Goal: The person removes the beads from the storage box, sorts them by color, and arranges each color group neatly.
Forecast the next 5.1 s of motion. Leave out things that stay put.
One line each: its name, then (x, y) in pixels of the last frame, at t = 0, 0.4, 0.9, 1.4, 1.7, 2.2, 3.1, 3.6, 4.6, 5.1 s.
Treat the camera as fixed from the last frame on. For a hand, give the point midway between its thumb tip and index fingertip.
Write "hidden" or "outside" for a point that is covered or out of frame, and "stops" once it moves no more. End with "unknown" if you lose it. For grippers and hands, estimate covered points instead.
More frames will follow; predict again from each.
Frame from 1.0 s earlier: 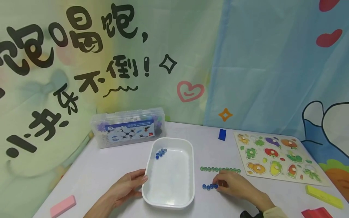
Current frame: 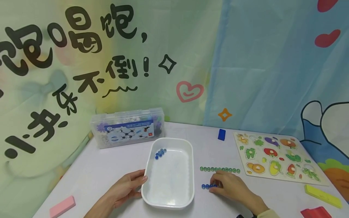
dark blue glass bead: (156, 157) (156, 157) (156, 157) (157, 158) (158, 159) (169, 151) (222, 185) (219, 186) hidden hidden
right hand: (212, 186) (208, 169) (167, 150) (162, 158) (163, 159) (174, 152) (223, 184) (220, 185) (183, 153) (165, 154)

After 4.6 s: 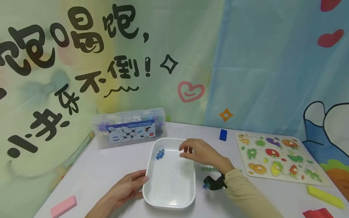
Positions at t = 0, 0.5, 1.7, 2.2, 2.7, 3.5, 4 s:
dark blue glass bead: (160, 156) (162, 154) (171, 150) (179, 159) (213, 164) (226, 186) (225, 187)
dark blue glass bead: (158, 157) (158, 157) (166, 153) (179, 168) (169, 170) stops
right hand: (184, 153) (166, 154) (172, 153) (184, 159) (216, 166) (227, 186) (226, 186)

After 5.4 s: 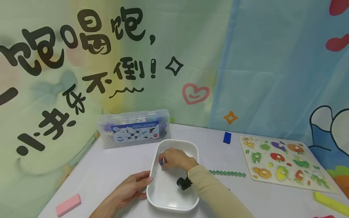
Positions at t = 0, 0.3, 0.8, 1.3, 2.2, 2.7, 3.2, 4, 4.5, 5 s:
dark blue glass bead: (162, 163) (162, 164) (170, 157) (209, 170) (234, 190) stops
right hand: (166, 164) (167, 165) (174, 157) (211, 169) (234, 190) (233, 190) (236, 179) (171, 153) (168, 161) (168, 160)

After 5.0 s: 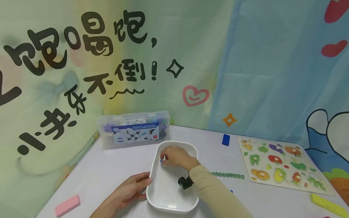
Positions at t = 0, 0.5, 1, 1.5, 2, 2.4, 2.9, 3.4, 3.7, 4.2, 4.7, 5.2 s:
dark blue glass bead: (162, 161) (202, 162) (235, 187) (236, 192) stops
light blue glass bead: (167, 159) (167, 159) (167, 159) (167, 159) (167, 159) (167, 159) (167, 159) (162, 170) (165, 166) (206, 164) (240, 183) (241, 190)
right hand: (168, 161) (206, 163) (236, 185) (236, 192) (236, 187) (217, 170) (172, 162) (165, 171) (169, 167) (206, 166) (240, 183) (242, 190)

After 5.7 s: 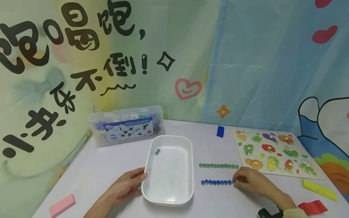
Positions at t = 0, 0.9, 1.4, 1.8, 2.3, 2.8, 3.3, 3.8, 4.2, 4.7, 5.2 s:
light blue glass bead: (159, 150) (159, 150) (159, 150) (159, 150) (191, 151) (236, 175) (238, 181) stops
right hand: (235, 181) (169, 149) (162, 153) (163, 153) (195, 152) (237, 174) (238, 180) (238, 180) (234, 171) (178, 146) (163, 152)

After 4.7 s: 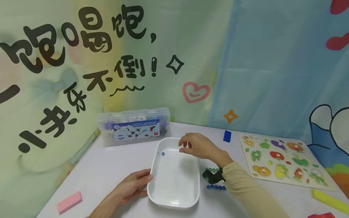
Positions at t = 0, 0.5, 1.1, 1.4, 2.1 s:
light blue glass bead: (163, 154) (163, 154) (169, 154) (199, 156) (249, 184)
right hand: (185, 148) (169, 154) (176, 154) (203, 156) (251, 183)

